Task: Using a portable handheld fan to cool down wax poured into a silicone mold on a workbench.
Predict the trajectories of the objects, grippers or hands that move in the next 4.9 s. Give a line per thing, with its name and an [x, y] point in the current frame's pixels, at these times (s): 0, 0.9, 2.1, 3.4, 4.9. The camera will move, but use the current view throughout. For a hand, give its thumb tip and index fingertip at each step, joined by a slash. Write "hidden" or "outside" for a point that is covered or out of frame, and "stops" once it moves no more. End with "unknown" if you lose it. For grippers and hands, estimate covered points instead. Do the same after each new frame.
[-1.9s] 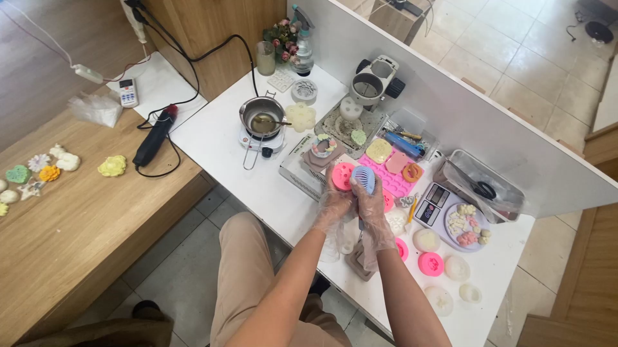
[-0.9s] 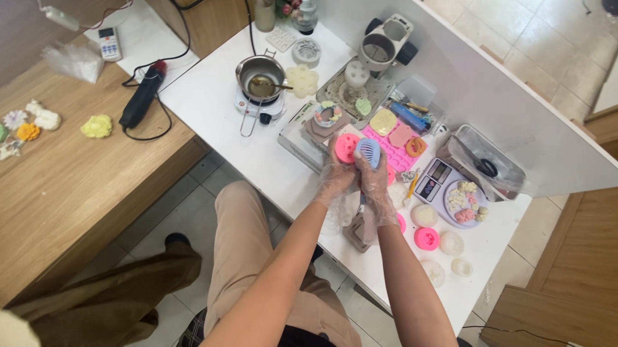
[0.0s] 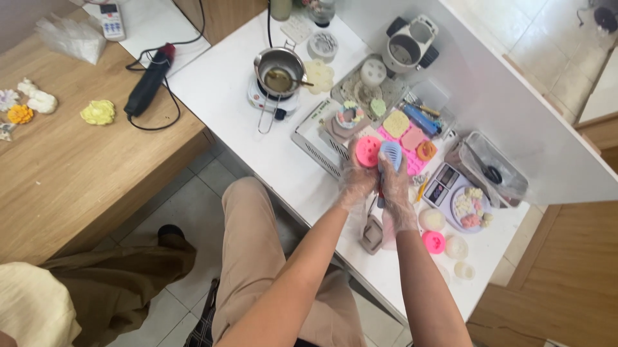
left hand: [378, 158]/[355, 136] [392, 173]/[358, 136] [378, 166]/[354, 132] [373, 161]/[345, 137] [375, 156]/[347, 126]

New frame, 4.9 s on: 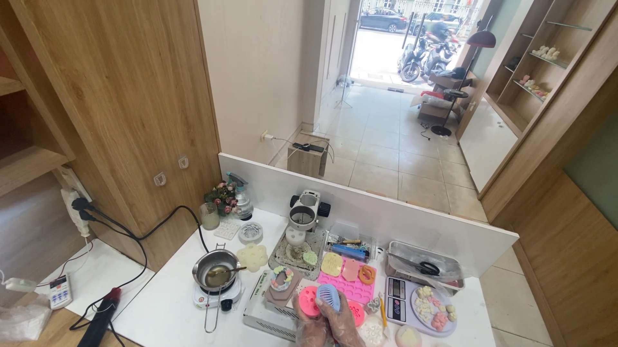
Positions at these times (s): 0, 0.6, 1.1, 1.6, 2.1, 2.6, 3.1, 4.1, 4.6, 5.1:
light blue handheld fan: [328, 297] [330, 299] [328, 298] [328, 301] [327, 303] [327, 308] [326, 307] [328, 308] [325, 316] [322, 324]
left hand: [328, 306]/[294, 290] [328, 309]/[294, 294] [324, 313]/[292, 293] [325, 312]/[293, 297] [325, 314]/[294, 299] [324, 319]/[294, 303] stops
right hand: [319, 300]/[331, 288] [321, 303]/[331, 291] [319, 302]/[331, 290] [319, 303]/[332, 290] [316, 306]/[333, 294] [315, 311]/[333, 300] stops

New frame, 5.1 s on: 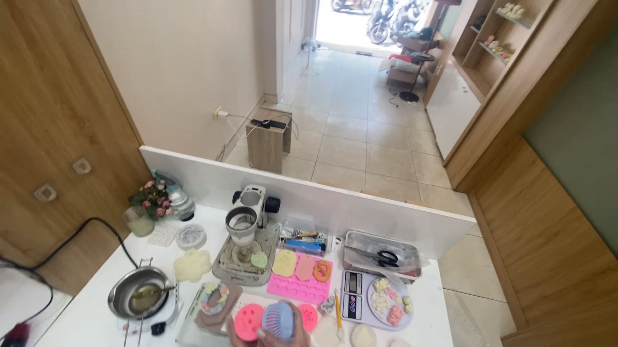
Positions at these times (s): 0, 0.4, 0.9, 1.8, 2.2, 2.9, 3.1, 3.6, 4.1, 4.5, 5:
light blue handheld fan: [278, 321] [332, 300] [365, 315] [333, 288] [314, 289] [297, 306] [295, 322] [296, 326] [289, 324] [288, 327] [307, 323]
round pink silicone mold with small holes: [250, 322] [266, 308] [266, 308] [266, 308] [266, 308] [275, 310] [273, 321] [275, 321] [269, 315] [267, 317] [263, 335]
left hand: [271, 324]/[239, 328] [271, 345]/[243, 340] outside [275, 341]/[257, 323] [284, 342]/[258, 303] outside/[268, 311] outside/[265, 321] outside/[271, 323] outside/[268, 320] outside/[263, 320] outside
right hand: [263, 333]/[285, 303] [316, 321]/[331, 284] [351, 337]/[355, 308] [315, 304]/[329, 279] [304, 293]/[314, 275] [284, 307]/[302, 295] [277, 322]/[302, 309] [274, 331]/[305, 312] [266, 329]/[297, 309] [266, 335]/[293, 309] [291, 330]/[310, 307]

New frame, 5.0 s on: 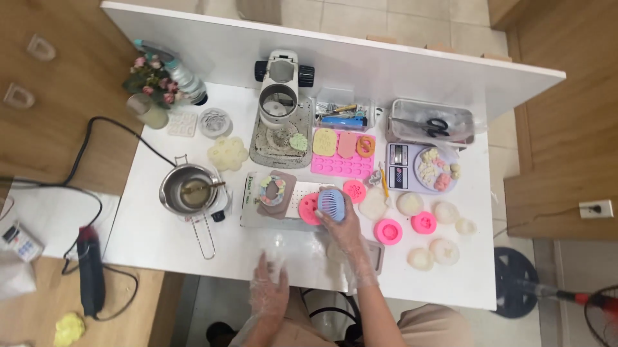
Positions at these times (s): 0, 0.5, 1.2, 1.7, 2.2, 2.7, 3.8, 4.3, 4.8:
light blue handheld fan: [331, 204] [315, 223] [314, 226] [370, 189] [327, 212] [319, 229] [329, 230] [324, 220] [323, 223]
round pink silicone mold with small holes: [313, 208] [313, 208] [313, 208] [313, 208] [310, 238] [309, 236] [309, 240] [307, 245] [307, 231]
left hand: [285, 270]/[263, 251] [264, 266]/[241, 260] [251, 267]/[232, 258] [295, 243]/[277, 231] [325, 250]/[291, 226] [310, 237]/[290, 217] [333, 251]/[287, 216] [328, 255]/[282, 218] [324, 245]/[283, 210]
right hand: [317, 212]/[331, 191] [301, 234]/[313, 204] [304, 240]/[306, 211] [355, 196]/[368, 179] [320, 222]/[334, 204] [306, 242]/[321, 219] [321, 242]/[331, 216] [318, 228]/[329, 206] [316, 233]/[329, 210]

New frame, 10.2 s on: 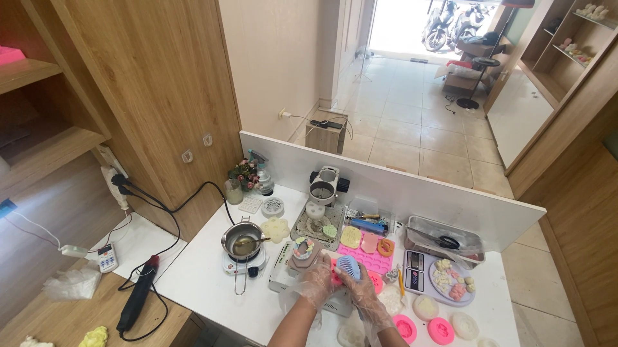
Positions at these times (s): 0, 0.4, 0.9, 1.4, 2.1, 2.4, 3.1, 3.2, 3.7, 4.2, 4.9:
left hand: [343, 288]/[324, 252] [342, 287]/[326, 254] [342, 289]/[324, 254] [345, 287]/[324, 254] [332, 283]/[322, 254] [335, 280]/[324, 254] [333, 278]/[323, 252] [332, 275]/[323, 250] [341, 289]/[325, 254] [334, 285]/[326, 256] [341, 290]/[325, 256]
right hand: [338, 271]/[355, 262] [338, 272]/[352, 261] [337, 273]/[352, 261] [338, 272]/[355, 263] [334, 274]/[344, 271] [333, 273]/[345, 270] [332, 271]/[346, 268] [334, 271]/[347, 266] [336, 273]/[351, 266] stops

